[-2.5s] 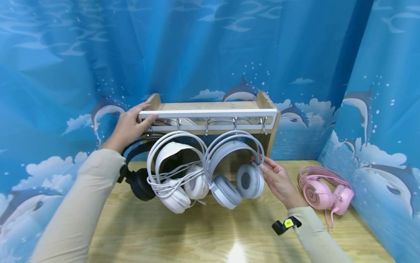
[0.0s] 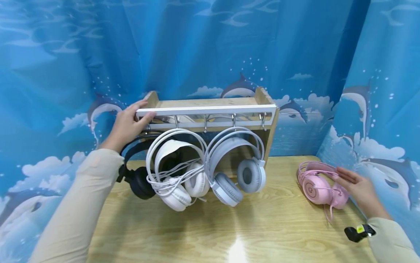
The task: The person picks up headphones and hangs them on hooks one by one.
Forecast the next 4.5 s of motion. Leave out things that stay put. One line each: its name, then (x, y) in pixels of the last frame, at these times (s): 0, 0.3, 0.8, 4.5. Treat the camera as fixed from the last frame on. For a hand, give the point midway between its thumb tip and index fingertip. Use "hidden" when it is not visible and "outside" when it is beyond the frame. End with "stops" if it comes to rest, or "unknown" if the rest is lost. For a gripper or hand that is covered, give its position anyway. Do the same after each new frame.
right hand: (333, 171) (335, 179) (332, 186) unknown

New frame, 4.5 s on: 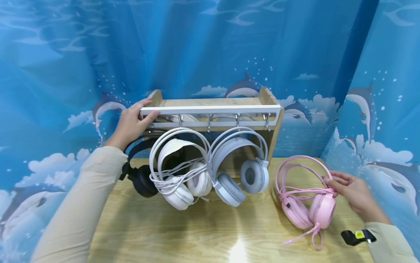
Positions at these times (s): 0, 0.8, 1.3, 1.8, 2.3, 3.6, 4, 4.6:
pink headphones: hidden (320, 199) (303, 182) (283, 178) (273, 179) (269, 177) stops

